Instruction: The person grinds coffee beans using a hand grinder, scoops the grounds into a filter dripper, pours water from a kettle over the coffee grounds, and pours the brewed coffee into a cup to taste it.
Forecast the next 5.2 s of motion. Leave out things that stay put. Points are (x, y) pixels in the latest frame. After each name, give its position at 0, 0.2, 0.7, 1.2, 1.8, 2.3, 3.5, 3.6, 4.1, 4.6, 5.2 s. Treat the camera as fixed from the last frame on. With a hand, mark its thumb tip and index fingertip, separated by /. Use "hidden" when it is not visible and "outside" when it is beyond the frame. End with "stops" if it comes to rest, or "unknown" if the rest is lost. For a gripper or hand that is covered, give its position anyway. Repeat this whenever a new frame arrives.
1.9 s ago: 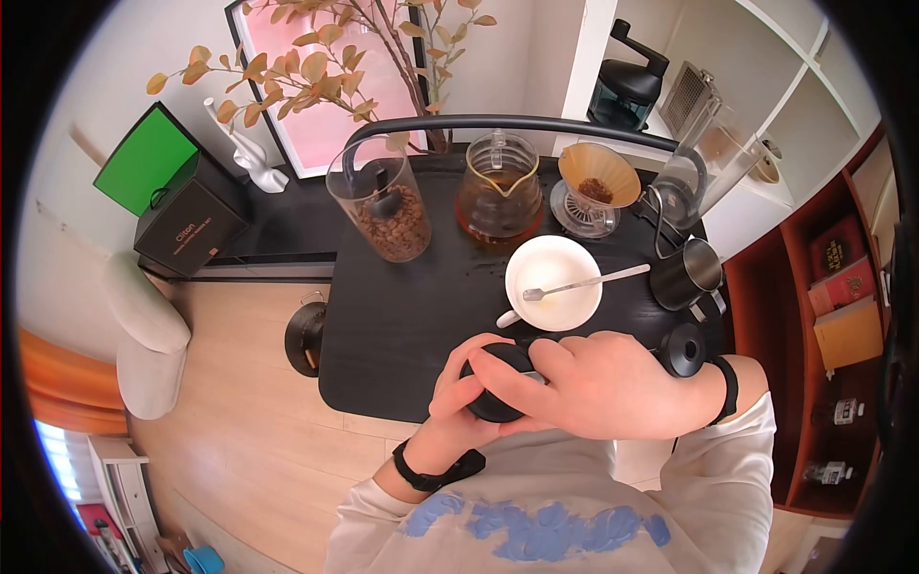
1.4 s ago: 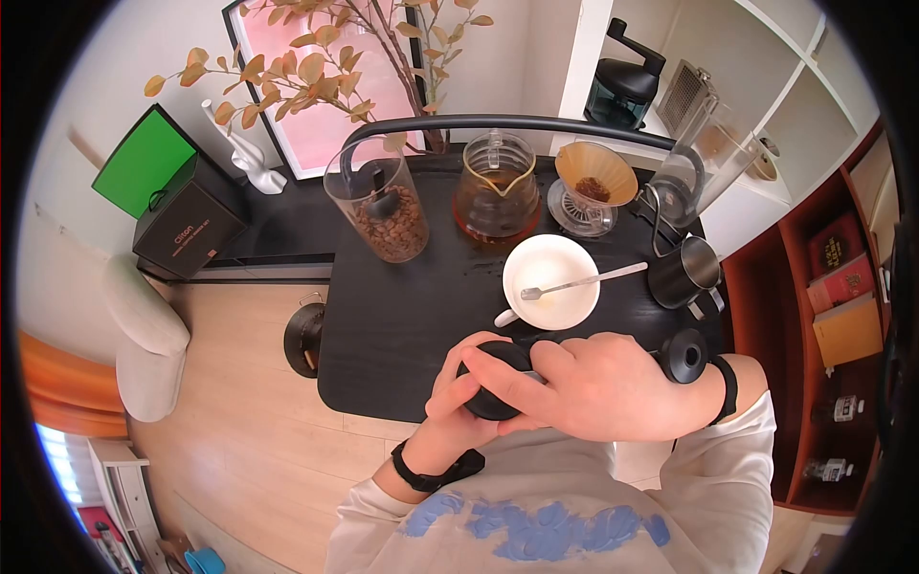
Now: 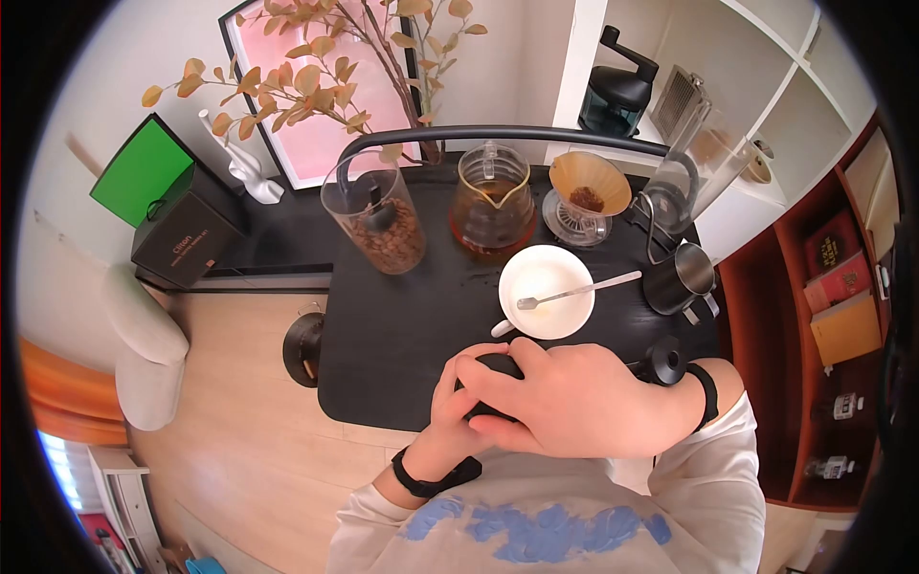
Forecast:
black hand coffee grinder with crank: (491, 385) (490, 382) (492, 387) (492, 385) (487, 392) (486, 390) (471, 376) (471, 377) (479, 380) (483, 374) (500, 378)
left hand: (518, 403)/(502, 358) (473, 391)/(507, 357) (485, 412)/(511, 381) (481, 407)/(510, 373) (522, 418)/(479, 352) (527, 415)/(484, 350) (512, 391)/(477, 343) (514, 391)/(479, 345) (521, 390)/(483, 345) (522, 388)/(484, 341) (526, 386)/(501, 349)
right hand: (482, 422)/(467, 378) (480, 418)/(467, 381) (493, 419)/(462, 374) (490, 413)/(464, 373) (493, 415)/(490, 352) (523, 398)/(499, 374) (605, 427)/(630, 419) (599, 453)/(626, 438) (549, 514)/(572, 505) (445, 521)/(447, 519) (404, 494)/(396, 488)

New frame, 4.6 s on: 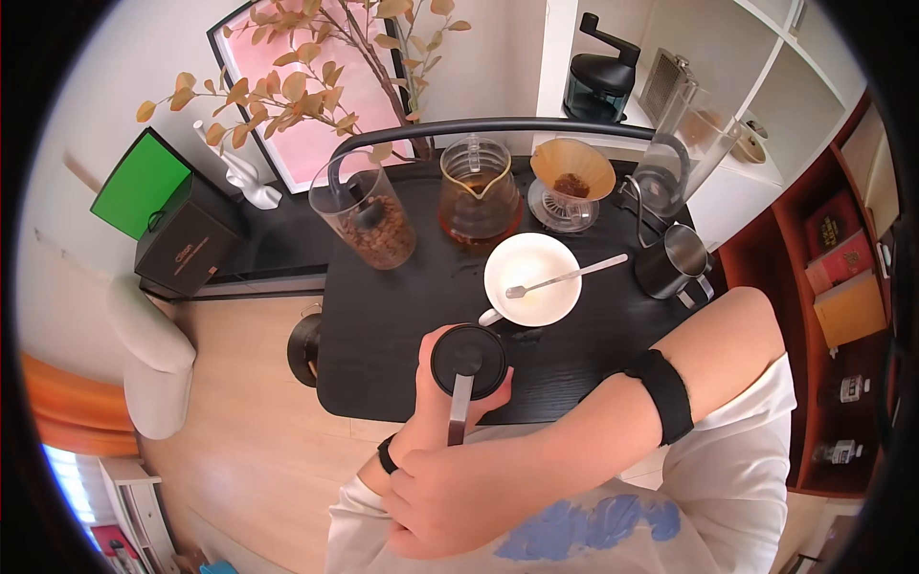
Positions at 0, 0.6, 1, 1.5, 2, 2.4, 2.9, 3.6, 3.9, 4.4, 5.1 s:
black hand coffee grinder with crank: (468, 362) (485, 365) (488, 357) (485, 359) (489, 369) (493, 379) (479, 397) (459, 375) (463, 381) (460, 376) (436, 340)
left hand: (511, 376)/(470, 330) (515, 374)/(488, 338) (516, 360)/(507, 331) (515, 362)/(513, 338) (519, 391)/(516, 354) (523, 415)/(499, 344) (492, 445)/(503, 372) (496, 393)/(459, 338) (508, 394)/(467, 346) (500, 387)/(462, 340) (485, 353)/(435, 312)
right hand: (434, 508)/(433, 505) (394, 481)/(383, 474) (376, 459)/(359, 444) (372, 447)/(352, 431) (372, 341)/(369, 329) (429, 230)/(434, 225) (489, 294)/(485, 242) (526, 322)/(549, 234) (526, 319)/(552, 234) (527, 325)/(555, 238) (556, 413)/(592, 408)

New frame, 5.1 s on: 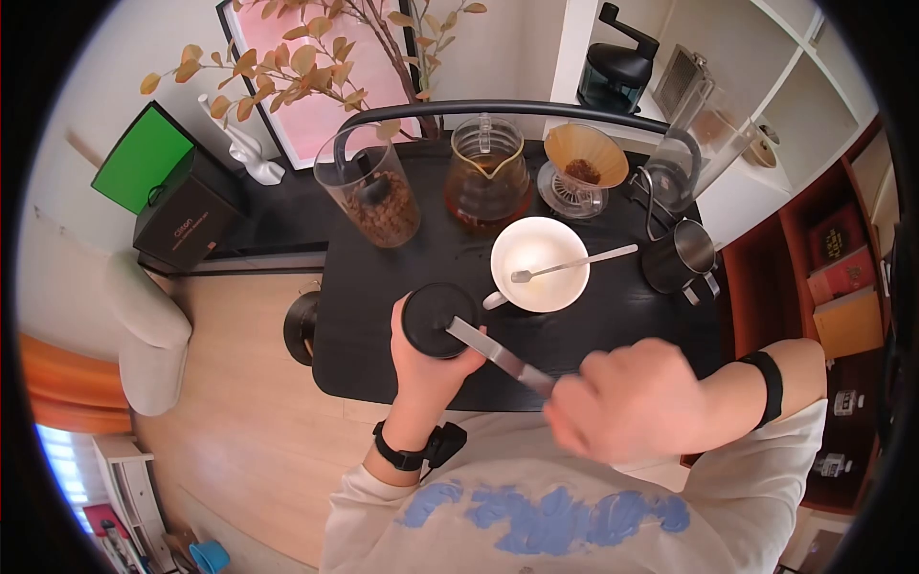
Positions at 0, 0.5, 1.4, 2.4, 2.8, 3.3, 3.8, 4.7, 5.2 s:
black hand coffee grinder with crank: (439, 321) (462, 330) (490, 340) (477, 364) (472, 375) (460, 371) (453, 369) (455, 370) (481, 341)
left hand: (488, 338)/(439, 293) (507, 341)/(449, 295) (520, 351)/(475, 300) (508, 395)/(486, 322) (503, 411)/(489, 338) (500, 394)/(476, 334) (497, 390)/(472, 333) (497, 393)/(472, 332) (520, 360)/(473, 305)
right hand: (560, 404)/(598, 401) (437, 497)/(440, 492) (365, 454)/(352, 438) (457, 224)/(467, 203) (489, 291)/(479, 219) (530, 317)/(560, 226) (568, 257)/(592, 256) (602, 402)/(631, 393) (467, 517)/(478, 510)

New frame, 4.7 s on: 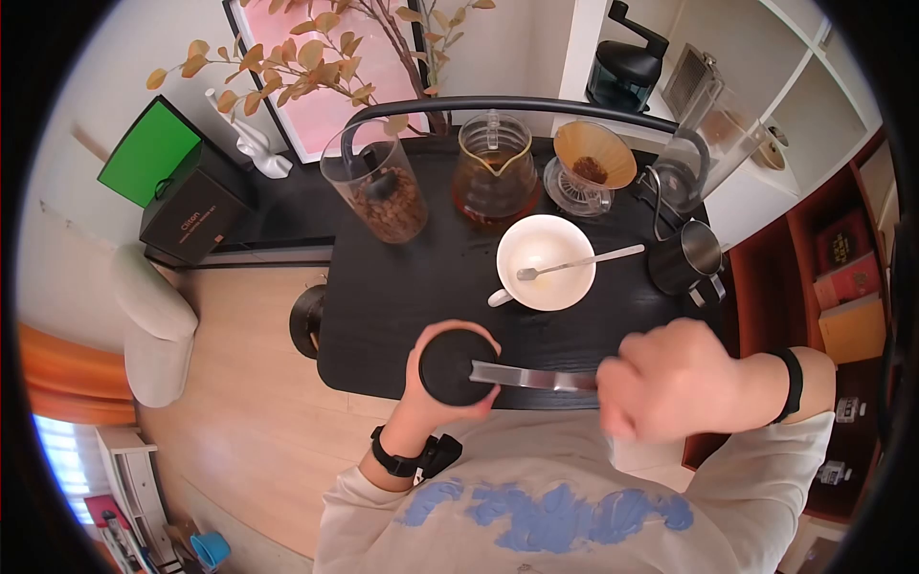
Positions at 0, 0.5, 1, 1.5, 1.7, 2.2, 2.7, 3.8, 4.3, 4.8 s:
black hand coffee grinder with crank: (458, 367) (485, 338) (485, 338) (485, 357) (484, 359) (493, 359) (499, 369) (508, 431) (515, 369) (514, 368)
left hand: (500, 390)/(476, 329) (524, 358)/(478, 302) (533, 356)/(495, 307) (522, 377)/(480, 315) (519, 384)/(486, 317) (523, 384)/(484, 325) (527, 396)/(517, 353) (514, 426)/(526, 371) (527, 415)/(504, 334) (511, 408)/(502, 343)
right hand: (604, 403)/(633, 395) (467, 514)/(477, 507) (370, 446)/(351, 432) (421, 216)/(433, 206) (438, 211)/(444, 190) (487, 414)/(473, 344) (484, 418)/(476, 338) (510, 457)/(461, 401) (489, 421)/(482, 337) (492, 416)/(487, 330)

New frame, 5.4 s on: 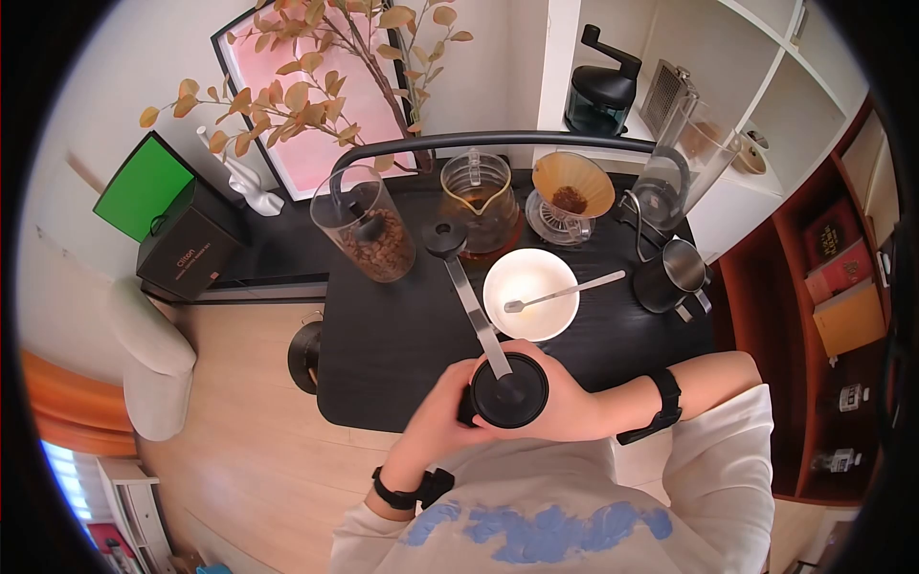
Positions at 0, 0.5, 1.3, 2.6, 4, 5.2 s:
black hand coffee grinder with crank: (508, 389) (505, 383) (516, 362) (399, 316) stops
small round grounds cup: (468, 406) (463, 403) (457, 389) (498, 383) (487, 388) (472, 376)
black long-handled coffee scoop: (366, 221) (366, 221) (366, 221) (366, 221) (358, 195) (567, 344)
left hand: (501, 425)/(487, 363) (499, 420)/(485, 361) (495, 408)/(453, 345) (433, 332)/(388, 284) (510, 409)/(496, 359) (483, 388)/(463, 345)
right hand: (485, 435)/(481, 355) (478, 424)/(482, 351) (476, 407)/(486, 327) (531, 352)/(519, 349) (344, 188)/(354, 176) (625, 316)/(611, 323)

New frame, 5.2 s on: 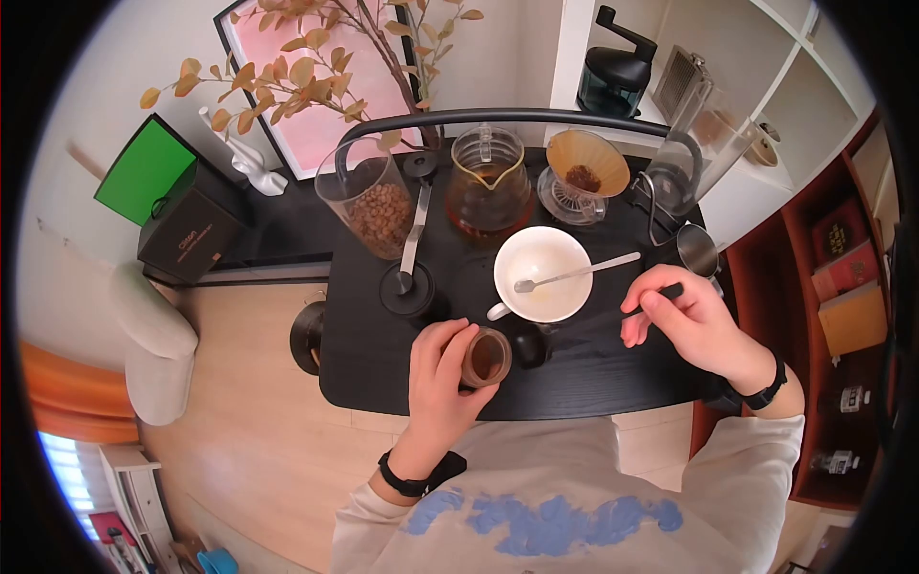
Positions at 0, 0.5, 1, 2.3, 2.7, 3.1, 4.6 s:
small round grounds cup: (484, 357) (459, 355) (455, 352) (457, 355) (468, 358) (485, 352) (472, 361)
black long-handled coffee scoop: (582, 326) (557, 332) hidden (557, 332) (585, 278) (641, 179) (553, 333)
left hand: (492, 370)/(473, 325) (460, 370)/(472, 332) (455, 370)/(473, 332) (462, 370)/(460, 331) (490, 373)/(456, 328) (507, 379)/(483, 325) (503, 383)/(473, 332)
right hand: (643, 299)/(629, 305) (619, 305)/(602, 314) unknown

